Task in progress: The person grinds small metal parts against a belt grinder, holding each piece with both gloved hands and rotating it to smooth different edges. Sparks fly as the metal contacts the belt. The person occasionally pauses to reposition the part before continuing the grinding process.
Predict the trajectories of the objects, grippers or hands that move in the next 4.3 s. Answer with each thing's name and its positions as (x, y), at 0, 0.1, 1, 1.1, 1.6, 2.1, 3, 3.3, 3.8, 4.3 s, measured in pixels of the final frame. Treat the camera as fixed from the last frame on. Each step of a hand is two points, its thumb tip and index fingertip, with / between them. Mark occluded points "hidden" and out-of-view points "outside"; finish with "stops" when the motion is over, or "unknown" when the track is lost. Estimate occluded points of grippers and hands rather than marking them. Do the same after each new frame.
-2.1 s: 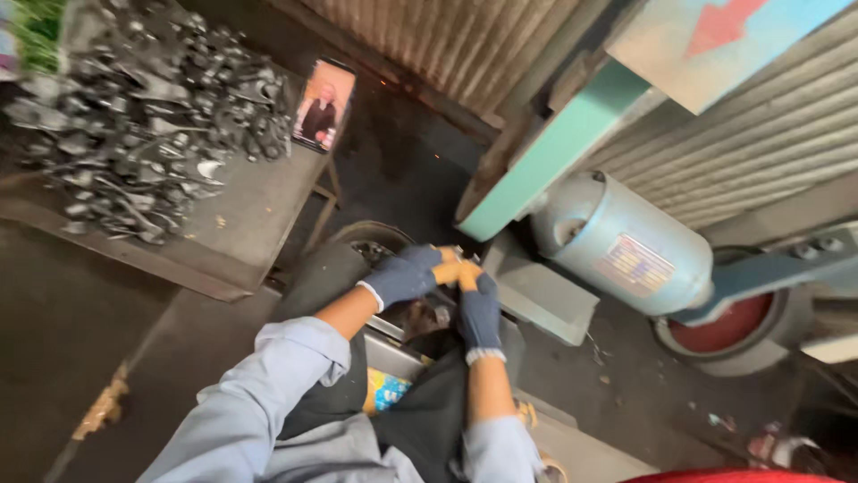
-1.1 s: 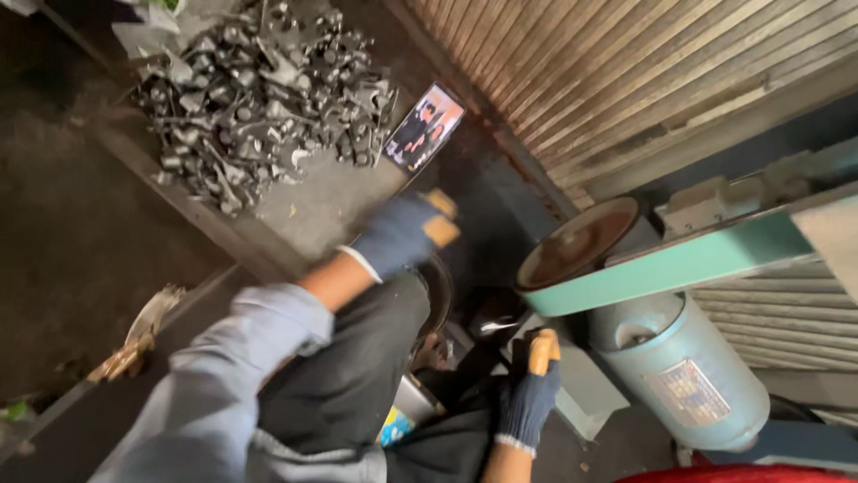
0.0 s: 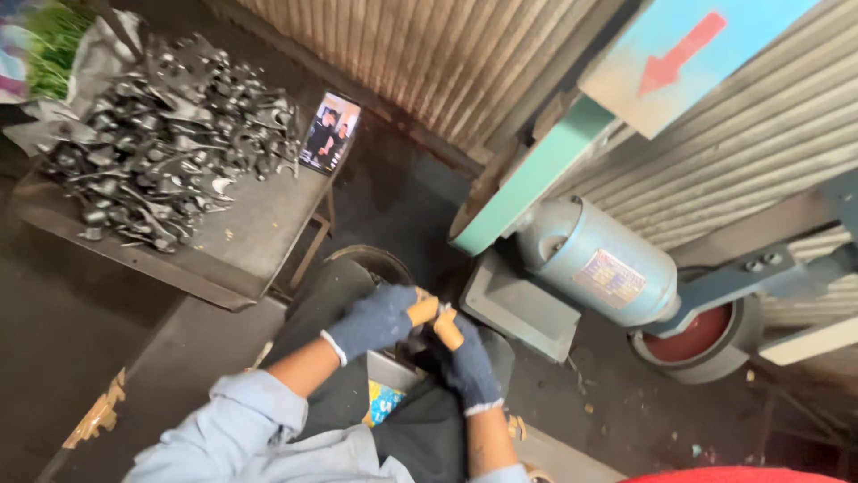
small forked metal part: (437, 307) (450, 284) (455, 266) (458, 269) (456, 262) (463, 287) (456, 266) (458, 270) (453, 265) (467, 271)
left hand: (429, 313)/(431, 303) (430, 293)/(431, 281) (442, 272)/(444, 261) (451, 272)/(447, 267) (452, 262)/(450, 258) (461, 298)/(459, 284) (449, 282)/(444, 284) (458, 276)/(458, 266) (438, 273)/(446, 266) (461, 273)/(456, 273)
right hand: (437, 318)/(422, 306) (456, 286)/(432, 282) (461, 273)/(450, 273) (466, 274)/(457, 276) (464, 271)/(455, 268) (470, 287)/(485, 274) (462, 270)/(451, 263) (466, 273)/(454, 264) (452, 269)/(446, 268) (470, 275)/(461, 270)

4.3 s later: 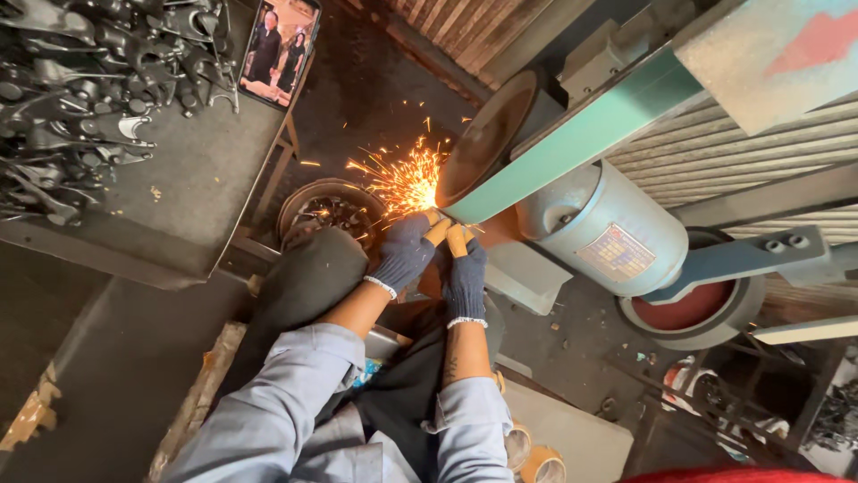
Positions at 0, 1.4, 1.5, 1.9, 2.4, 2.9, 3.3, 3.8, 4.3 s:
small forked metal part: (453, 221) (442, 233) (438, 221) (437, 231) (429, 279) (440, 226) (441, 216) (445, 237) (466, 228)
left hand: (447, 225)/(441, 222) (451, 244)/(457, 237) (442, 228)/(446, 231) (440, 251)/(446, 239) (433, 320)/(435, 274) (442, 227)/(445, 237) (441, 230)/(447, 223) (433, 251)/(440, 225) (452, 240)/(448, 236)
right hand: (457, 228)/(447, 219) (430, 247)/(437, 219) (433, 232)/(426, 227) (420, 253)/(426, 243) (434, 286)/(412, 272) (421, 236)/(427, 238) (434, 235)/(425, 225) (446, 239)/(433, 235) (471, 239)/(459, 233)

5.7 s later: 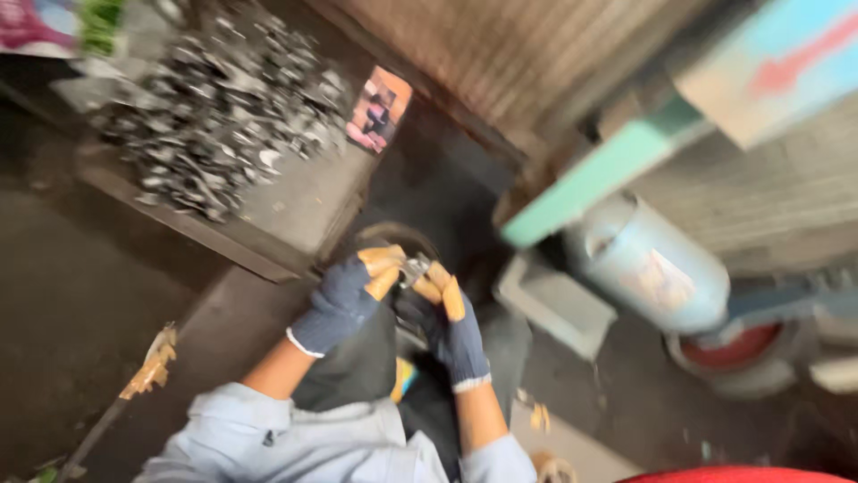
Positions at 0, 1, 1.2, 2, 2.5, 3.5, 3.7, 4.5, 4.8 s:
small forked metal part: (413, 270) (479, 255) (495, 257) (500, 261) (510, 269) (495, 250) (506, 260) (488, 252) (492, 259)
left hand: (393, 273)/(397, 260) (467, 269)/(472, 264) (480, 262)/(487, 265) (484, 269)/(484, 260) (499, 275)/(497, 271) (489, 253)/(489, 249) (504, 264)/(505, 258) (472, 264)/(476, 253) (475, 278)/(472, 275)
right hand: (444, 282)/(423, 272) (494, 258)/(477, 260) (503, 267)/(493, 262) (508, 270)/(495, 269) (518, 277)/(508, 270) (499, 259)/(486, 254) (515, 268)/(503, 263) (484, 254)/(475, 257) (495, 261)/(488, 259)

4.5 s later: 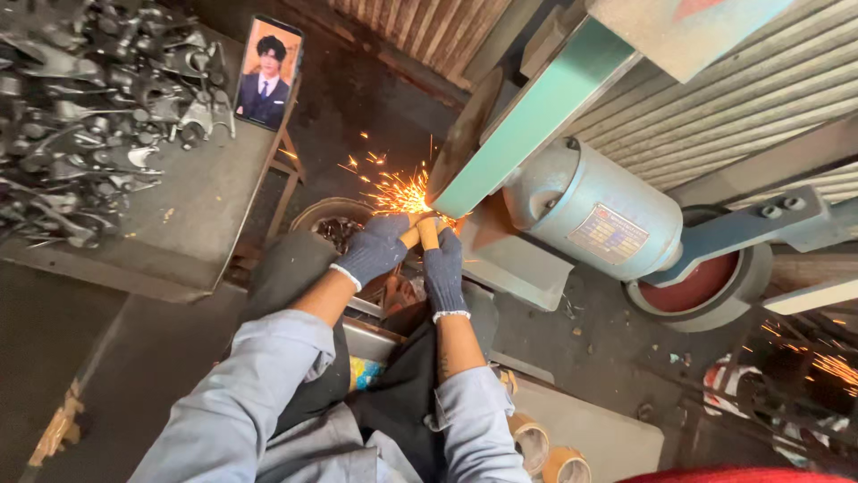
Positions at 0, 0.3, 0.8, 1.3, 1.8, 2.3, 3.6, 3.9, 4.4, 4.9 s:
small forked metal part: (432, 217) (437, 224) (447, 234) (434, 219) (447, 224) (458, 230) (432, 247) (440, 253) (428, 284) (434, 222)
left hand: (416, 234)/(419, 220) (423, 247)/(420, 244) (432, 243)/(437, 240) (426, 231)/(430, 226) (438, 234)/(437, 225) (453, 237)/(456, 229) (428, 256)/(436, 244) (430, 272)/(445, 242) (429, 318)/(435, 266) (435, 230)/(434, 241)
right hand: (426, 221)/(419, 224) (439, 227)/(433, 225) (435, 231)/(436, 226) (435, 227)/(432, 224) (454, 231)/(444, 227) (467, 240)/(458, 235) (419, 249)/(423, 233) (425, 259)/(422, 242) (435, 289)/(413, 278) (419, 229)/(417, 247)

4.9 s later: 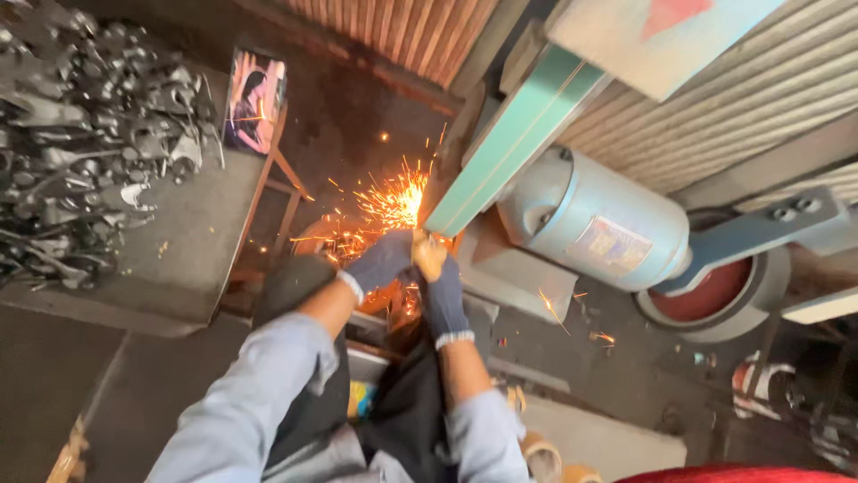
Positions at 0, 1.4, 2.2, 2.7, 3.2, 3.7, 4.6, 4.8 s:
small forked metal part: (430, 239) (462, 246) hidden hidden hidden hidden hidden hidden
small forked metal part: (186, 148) hidden (211, 111) hidden hidden hidden (206, 294) (204, 296)
left hand: (431, 248)/(431, 258) (453, 266)/(456, 265) (225, 132)/(227, 114) (222, 235)/(207, 210) (203, 230)/(209, 229) (208, 281)/(211, 274) (235, 289)/(176, 270) (233, 288)/(175, 269)
right hand: (416, 247)/(416, 264) (457, 262)/(464, 249) (364, 299)/(377, 276) (357, 312)/(372, 285) (351, 343)/(362, 316) (343, 334)/(363, 305) stops

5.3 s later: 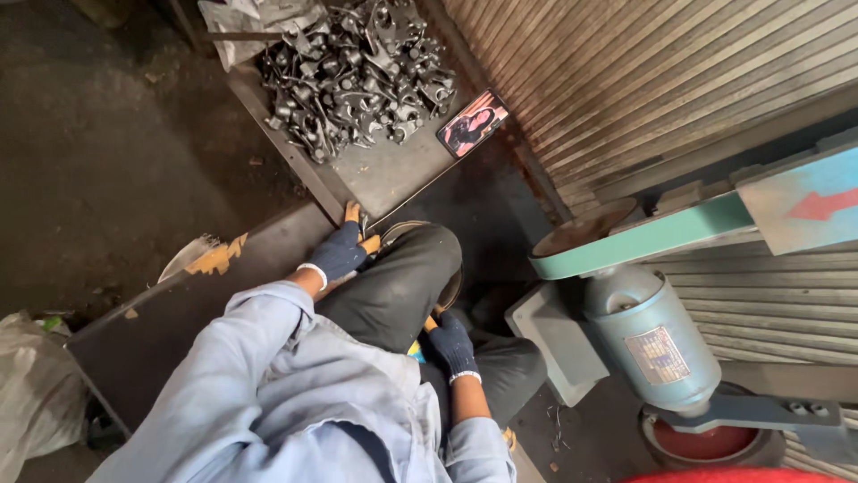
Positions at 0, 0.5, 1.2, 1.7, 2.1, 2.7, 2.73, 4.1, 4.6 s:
small forked metal part: (363, 224) (362, 224) (360, 227) (360, 226) (360, 225) (361, 225) (362, 224) (467, 303) (471, 325)
left hand: (381, 238)/(352, 197) (376, 234)/(349, 199) (377, 233)/(348, 199) (374, 236)/(348, 201) (371, 236)/(352, 199) (373, 241)/(356, 203) (373, 240)/(356, 202) (450, 341)/(449, 313) (467, 336)/(473, 313)
right hand: (424, 316)/(433, 306) (424, 317)/(433, 306) (422, 316)/(429, 306) (423, 318)/(432, 309) (422, 317)/(430, 310) (419, 317)/(426, 308) (419, 317)/(426, 308) (473, 311)/(468, 294) (494, 314)/(472, 304)

